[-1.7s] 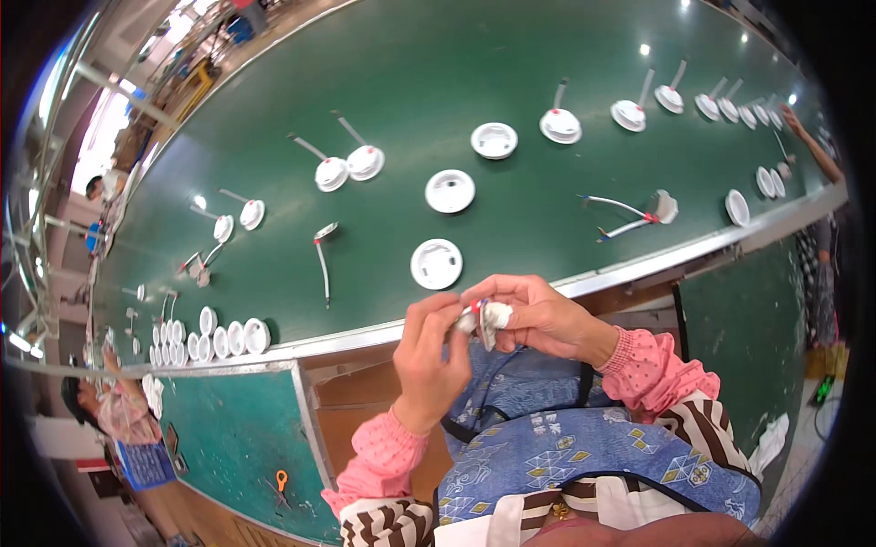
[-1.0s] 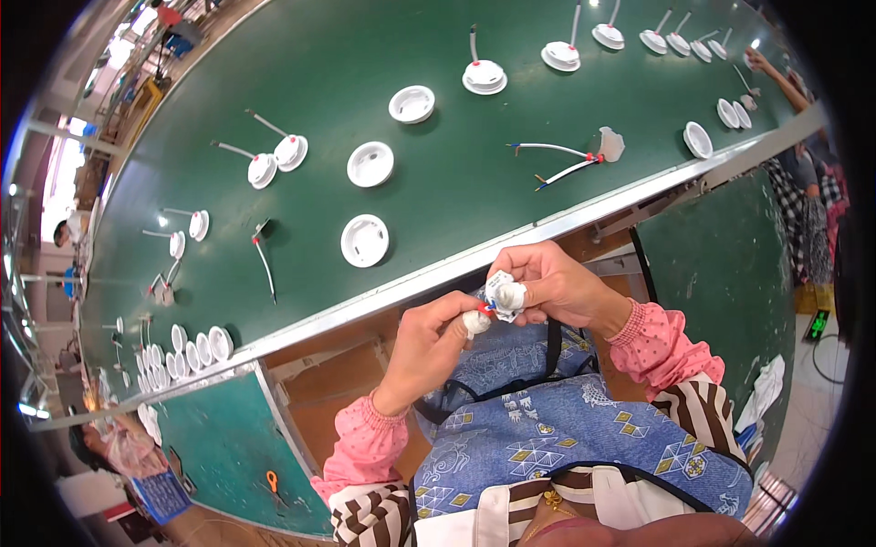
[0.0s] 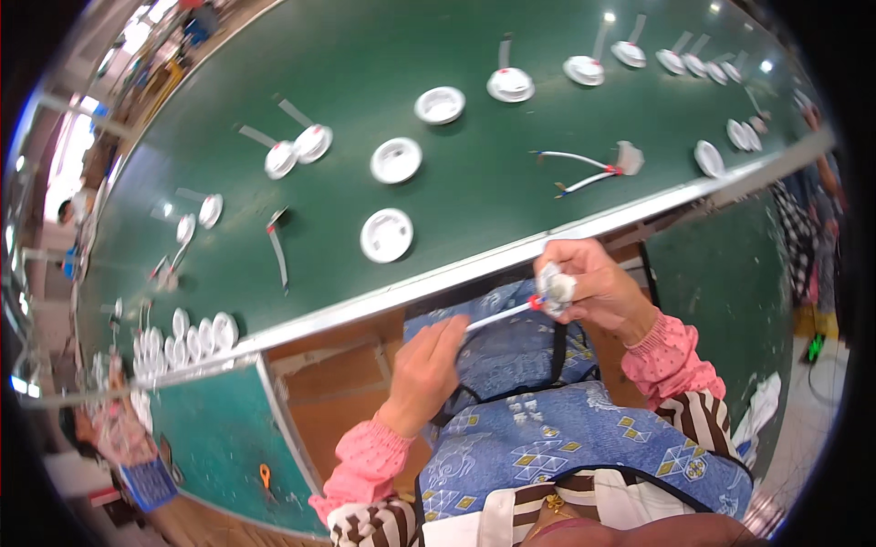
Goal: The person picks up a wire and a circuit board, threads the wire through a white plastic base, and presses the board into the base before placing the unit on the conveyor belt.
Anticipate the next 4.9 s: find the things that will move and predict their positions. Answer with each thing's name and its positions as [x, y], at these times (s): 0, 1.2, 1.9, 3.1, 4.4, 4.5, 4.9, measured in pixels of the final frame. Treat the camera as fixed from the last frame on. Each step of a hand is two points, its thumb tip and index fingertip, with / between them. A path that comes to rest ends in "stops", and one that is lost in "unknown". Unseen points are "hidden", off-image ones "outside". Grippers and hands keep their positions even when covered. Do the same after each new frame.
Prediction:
LED circuit board with white wire: [552, 290] [582, 223] [561, 248] [520, 245] [552, 296] [550, 296] [544, 298]
round white plastic base: [386, 235] [386, 235] [464, 226] [518, 243] [540, 300] [538, 301] [528, 305]
left hand: [445, 346]/[461, 320] [453, 263]/[419, 199] [470, 259]/[449, 194] [506, 283]/[517, 201] [504, 320]/[525, 321] [498, 323]/[521, 322] [494, 326]/[518, 323]
right hand: [551, 288]/[541, 278] [588, 220]/[579, 211] [562, 245]/[557, 237] [535, 266]/[530, 251] [537, 326]/[513, 283] [537, 328]/[513, 288] [527, 344]/[506, 294]

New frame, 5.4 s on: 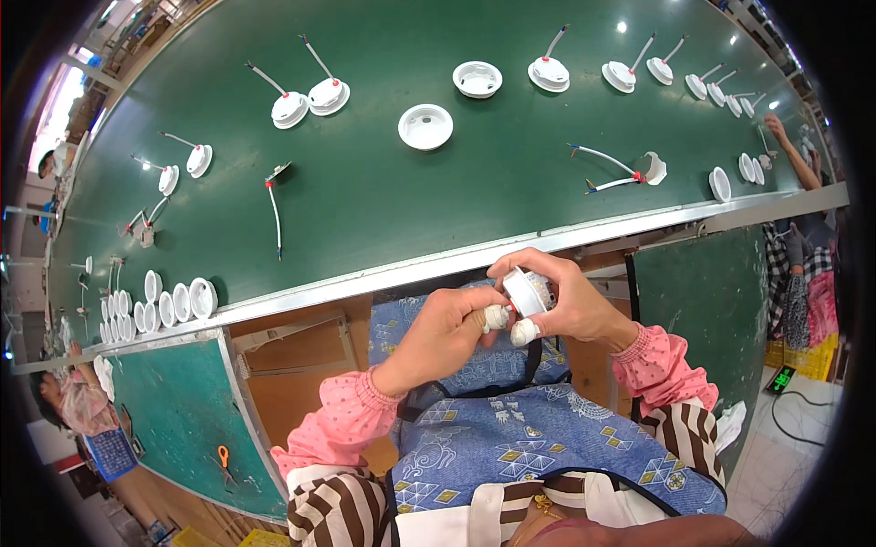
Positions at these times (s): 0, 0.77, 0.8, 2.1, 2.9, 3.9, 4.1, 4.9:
LED circuit board with white wire: [539, 290] [484, 289] [483, 289] [475, 286] [491, 286] [493, 281] [490, 287] [518, 254]
round white plastic base: [527, 293] [483, 280] [482, 280] [476, 292] [487, 284] [492, 282] [488, 289] [519, 259]
left hand: [493, 315]/[509, 319] [480, 309]/[467, 266] [481, 308]/[467, 265] [464, 292]/[463, 264] [475, 303]/[465, 248] [489, 280]/[482, 249] [482, 284]/[479, 256] [502, 262]/[505, 222]
right hand: [515, 342]/[497, 279] [523, 301]/[510, 268] [522, 298]/[510, 271] [496, 288]/[487, 263] [513, 294]/[515, 260] [503, 279]/[502, 262] [499, 284]/[499, 268] [532, 251]/[522, 232]

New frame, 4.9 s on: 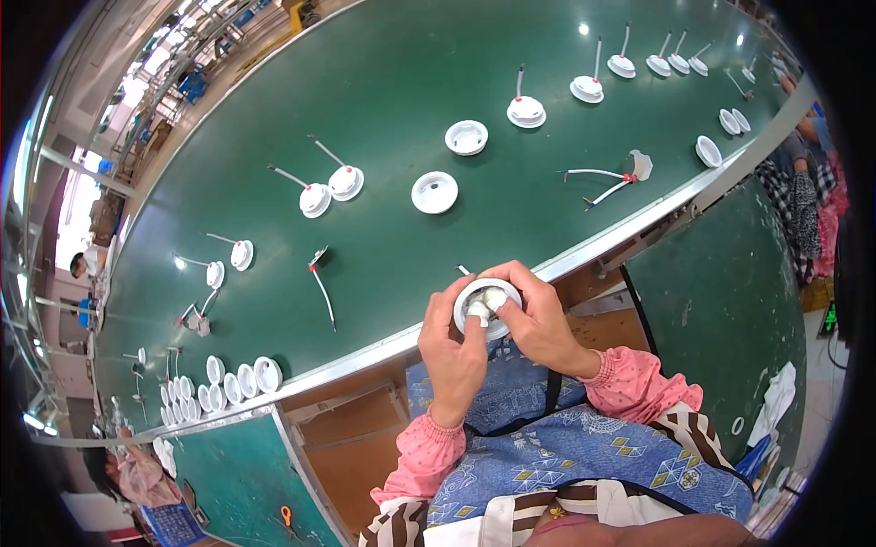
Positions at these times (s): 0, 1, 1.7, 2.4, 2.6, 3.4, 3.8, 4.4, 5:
LED circuit board with white wire: [486, 305] [466, 315] [507, 294] [525, 317] [529, 323] [521, 323] [539, 292] [425, 114] [417, 116]
round white plastic base: [487, 309] [460, 315] [498, 296] [541, 309] [548, 322] [541, 329] [558, 291] [429, 122] [416, 131]
LED circuit board with white wire: [318, 258] [318, 258] [318, 258] [318, 258] [318, 258] [318, 258] [318, 258] [318, 258] [339, 250]
left hand: [475, 315]/[468, 281] [451, 315]/[450, 295] [457, 319]/[455, 290] [508, 321]/[518, 309] [506, 325]/[518, 315] [494, 332]/[510, 322] [467, 339]/[475, 342] [377, 124]/[376, 127] [342, 266]/[332, 269]
right hand: [497, 300]/[484, 285] [481, 310]/[472, 290] [509, 291]/[497, 273] [539, 342]/[518, 282] [534, 364]/[522, 307] [546, 346]/[508, 321] [543, 328]/[529, 280] [574, 281]/[561, 243] [548, 297]/[537, 280]

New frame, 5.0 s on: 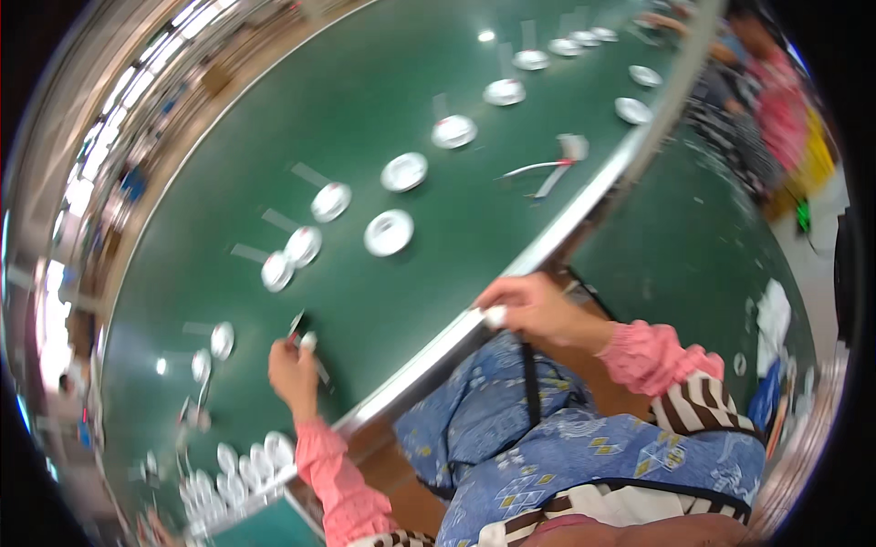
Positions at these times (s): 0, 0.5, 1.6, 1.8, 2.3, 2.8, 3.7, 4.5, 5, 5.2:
LED circuit board with white wire: [297, 327] [416, 343] [447, 376] [463, 357] [417, 372] [419, 332] [410, 310] [390, 380] [384, 382] [384, 384]
round white plastic base: [279, 450] [279, 450] [279, 450] [279, 450] [279, 450] [287, 439] [341, 361] [367, 372] [381, 377] [389, 376]
left hand: [302, 343]/[294, 347] [388, 365]/[382, 357] [439, 388]/[443, 384] [436, 399]/[436, 388] [398, 438]/[388, 428] [306, 451]/[282, 419] [348, 389]/[313, 350] [380, 397]/[346, 354] [396, 403]/[358, 357] [401, 405]/[363, 359]
right hand: [495, 323]/[482, 309] [440, 337]/[422, 334] [456, 364]/[449, 363] [466, 348]/[458, 347] [425, 344]/[424, 344] [430, 315]/[423, 311] [428, 301]/[411, 292] [408, 362]/[397, 359] [418, 367]/[399, 362] [420, 367]/[398, 362]

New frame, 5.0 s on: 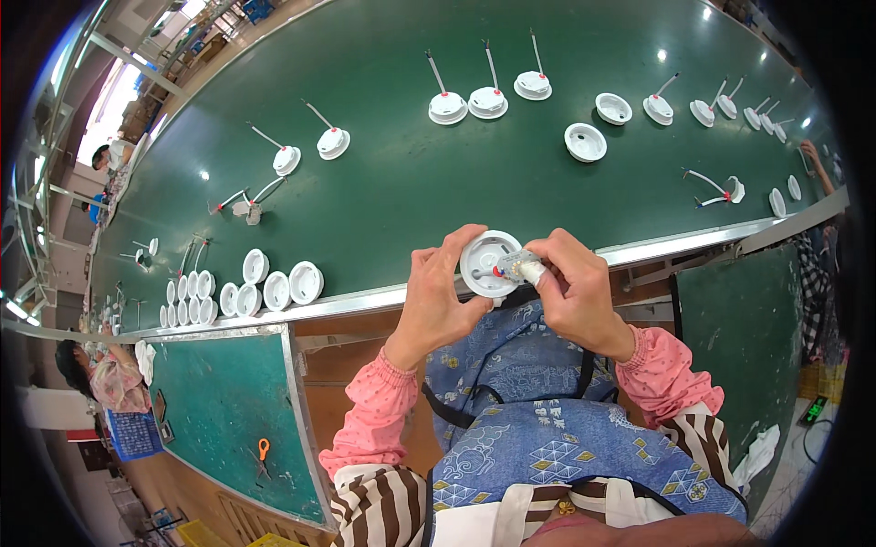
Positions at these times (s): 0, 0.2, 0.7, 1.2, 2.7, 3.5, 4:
LED circuit board with white wire: [515, 265] [514, 267] [513, 273] [516, 275] [545, 323] [521, 312] [481, 306]
round white plastic base: [491, 264] [501, 267] [513, 271] [517, 273] [531, 328] [508, 313] [477, 292]
left hand: [483, 298]/[482, 232] [488, 303]/[486, 236] [503, 311]/[499, 239] [511, 308]/[501, 240] [499, 343]/[514, 345] [477, 337]/[493, 325] [477, 320]/[460, 279]
right hand: [540, 273]/[529, 257] [541, 274]/[531, 256] [536, 289]/[529, 268] [539, 297]/[535, 278] [534, 353]/[510, 321] [509, 340]/[484, 283] [518, 313]/[497, 276]

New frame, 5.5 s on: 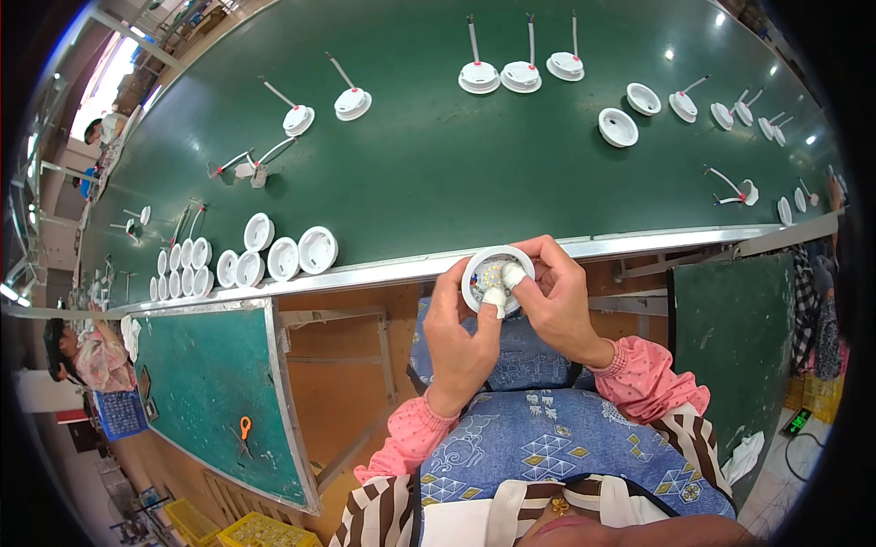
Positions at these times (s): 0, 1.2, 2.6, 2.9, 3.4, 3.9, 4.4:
LED circuit board with white wire: [494, 280] [476, 296] [520, 284] [518, 274] [522, 278] [527, 283] [532, 288]
round white plastic base: [497, 280] [479, 295] [522, 282] [519, 278] [517, 276] [515, 284] [544, 282]
left hand: [487, 299]/[469, 258] [477, 299]/[480, 276] [493, 294]/[496, 253] [460, 284]/[465, 250] [488, 290]/[485, 276] [522, 302]/[499, 282] [510, 299]/[519, 288]
right hand: [511, 276]/[508, 257] [494, 288]/[496, 274] [535, 280]/[532, 263] [526, 272]/[521, 257] [495, 306]/[495, 232] [502, 300]/[509, 260] [541, 297]/[517, 267]

